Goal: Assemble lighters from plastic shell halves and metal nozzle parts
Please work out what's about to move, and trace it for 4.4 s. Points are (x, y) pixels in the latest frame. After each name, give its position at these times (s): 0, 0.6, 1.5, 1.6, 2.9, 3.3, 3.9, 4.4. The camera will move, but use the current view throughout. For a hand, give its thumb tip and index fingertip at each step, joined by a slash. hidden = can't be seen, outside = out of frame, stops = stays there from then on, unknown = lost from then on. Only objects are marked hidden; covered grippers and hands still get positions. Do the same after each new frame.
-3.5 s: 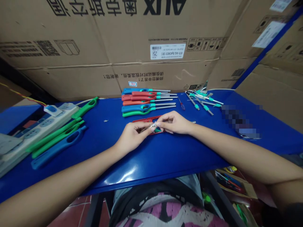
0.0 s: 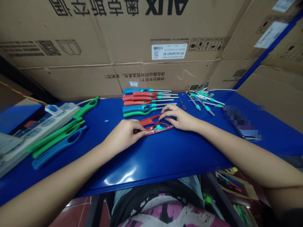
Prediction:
red lighter body with metal nozzle: (160, 129) (161, 129) (160, 129) (160, 129) (158, 126) (157, 121) stops
red plastic shell half: (151, 120) (155, 121) (154, 127) (154, 127) hidden hidden hidden hidden
left hand: (148, 132)/(148, 134) (148, 127)/(151, 121) (149, 134)/(151, 128) (149, 134)/(151, 128) (148, 130)/(148, 126) (145, 126)/(145, 121) (148, 128)/(149, 121) (147, 128)/(148, 122)
right hand: (165, 118)/(160, 120) (163, 117)/(162, 115) (161, 129)/(156, 122) (162, 130)/(156, 123) (163, 128)/(162, 126) (165, 122)/(166, 120) (164, 123)/(161, 121) (163, 123)/(163, 119)

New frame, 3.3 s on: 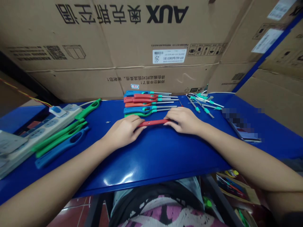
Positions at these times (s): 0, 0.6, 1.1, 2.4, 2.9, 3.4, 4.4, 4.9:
red lighter body with metal nozzle: (157, 123) (156, 124) (157, 123) (158, 124) (158, 128) (156, 127) (152, 135) (153, 135)
small screwdriver with purple handle: (182, 107) (182, 107) (182, 107) (182, 107) (182, 107) (182, 107) (140, 117) (119, 123)
left hand: (145, 127)/(145, 123) (148, 130)/(150, 123) (147, 129)/(148, 123) (147, 131)/(147, 126) (149, 135)/(149, 129) (147, 131)/(148, 127) (148, 138)/(151, 132) (147, 138)/(147, 138)
right hand: (165, 124)/(166, 122) (164, 124)/(161, 123) (163, 124)/(163, 121) (166, 124)/(166, 123) (168, 127)/(170, 130) (163, 128)/(166, 129) (131, 116)/(129, 121) (123, 118)/(119, 123)

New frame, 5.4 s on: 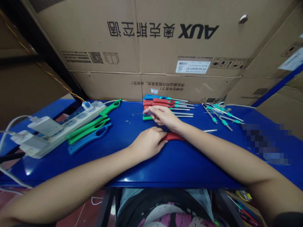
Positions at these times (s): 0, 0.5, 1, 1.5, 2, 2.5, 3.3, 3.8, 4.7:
red lighter body with metal nozzle: (174, 136) (179, 134) (180, 134) (180, 134) (181, 134) (181, 133) (181, 134) (181, 133) (175, 135)
small screwdriver with purple handle: (144, 113) (176, 104) (181, 112) (182, 112) (183, 112) (182, 113) (183, 113) (183, 113) (178, 118)
left hand: (166, 141)/(170, 138) (172, 138)/(170, 130) (170, 130)/(168, 125) (169, 130)/(169, 131) (169, 131)/(169, 131) (169, 131)/(169, 133) (169, 132)/(169, 132) (169, 132)/(169, 132) (170, 138)/(171, 128)
right hand: (148, 107)/(144, 113) (179, 97)/(175, 101) (185, 101)/(180, 107) (185, 100)/(181, 107) (184, 103)/(180, 110) (185, 104)/(181, 110) (184, 105)/(181, 111) (185, 104)/(181, 110) (174, 122)/(171, 103)

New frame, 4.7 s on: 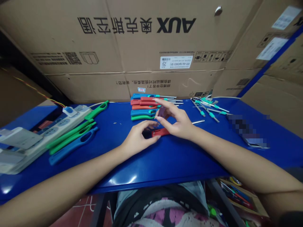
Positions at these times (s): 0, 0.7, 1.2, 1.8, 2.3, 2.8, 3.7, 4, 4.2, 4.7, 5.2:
small screwdriver with purple handle: (161, 116) (158, 118) (160, 118) (159, 118) (160, 116) (166, 113) (170, 106) stops
left hand: (159, 137)/(159, 126) (157, 138)/(160, 128) (157, 138)/(159, 131) (157, 138)/(158, 135) (158, 139)/(159, 133) (157, 136)/(156, 132) (156, 124)/(152, 123) (155, 124)/(152, 119) (154, 123)/(151, 118) (152, 122)/(150, 117) (151, 122)/(149, 117)
right hand: (159, 120)/(154, 101) (159, 122)/(152, 103) (156, 121)/(151, 106) (160, 119)/(149, 102) (160, 117)/(150, 101) (165, 110)/(160, 97) (171, 98)/(171, 89) (173, 97)/(173, 88) (173, 97)/(172, 88) (171, 98)/(172, 89) (171, 97)/(172, 91)

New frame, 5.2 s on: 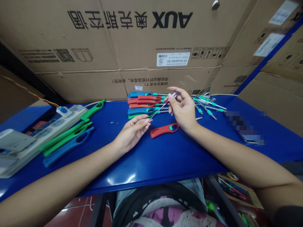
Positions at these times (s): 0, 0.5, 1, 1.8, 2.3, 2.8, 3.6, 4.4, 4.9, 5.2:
red lighter body with metal nozzle: (165, 130) (165, 130) (165, 130) (165, 130) (163, 131) (161, 132) (160, 133) (162, 132) stops
small screwdriver with purple handle: (166, 103) (166, 103) (166, 103) (165, 104) (160, 111) (158, 115) (154, 118) (156, 119) stops
left hand: (148, 121)/(147, 116) (148, 121)/(147, 116) (149, 121)/(146, 116) (150, 122)/(149, 118) (156, 139)/(157, 126) (155, 139)/(158, 130) (154, 139)/(157, 132) (155, 139)/(157, 134) (155, 140)/(159, 133) (157, 141)/(160, 135)
right hand: (168, 95)/(169, 89) (169, 95)/(169, 89) (170, 94)/(170, 88) (169, 101)/(168, 83) (159, 111)/(157, 97) (157, 115)/(153, 102) (155, 121)/(148, 105) (158, 115)/(146, 108) (154, 119)/(152, 115) (156, 116)/(148, 112)

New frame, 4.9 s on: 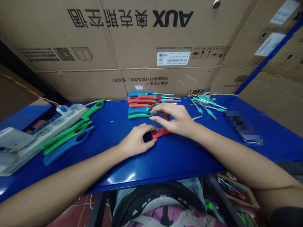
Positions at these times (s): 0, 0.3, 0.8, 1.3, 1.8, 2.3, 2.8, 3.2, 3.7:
red lighter body with metal nozzle: (162, 132) (162, 133) (163, 133) (161, 134) (160, 135) (160, 135) (159, 135) (159, 135) (157, 136)
small screwdriver with purple handle: (157, 119) (156, 120) (159, 122) (158, 123) (154, 122) (157, 124) (158, 126) (156, 125) hidden
right hand: (153, 119)/(151, 114) (156, 115)/(147, 111) (154, 122)/(155, 117) (154, 121)/(152, 117) (156, 118)/(142, 116) (153, 121)/(146, 120) (151, 121)/(147, 121) (154, 119)/(145, 121) (152, 123)/(145, 124)

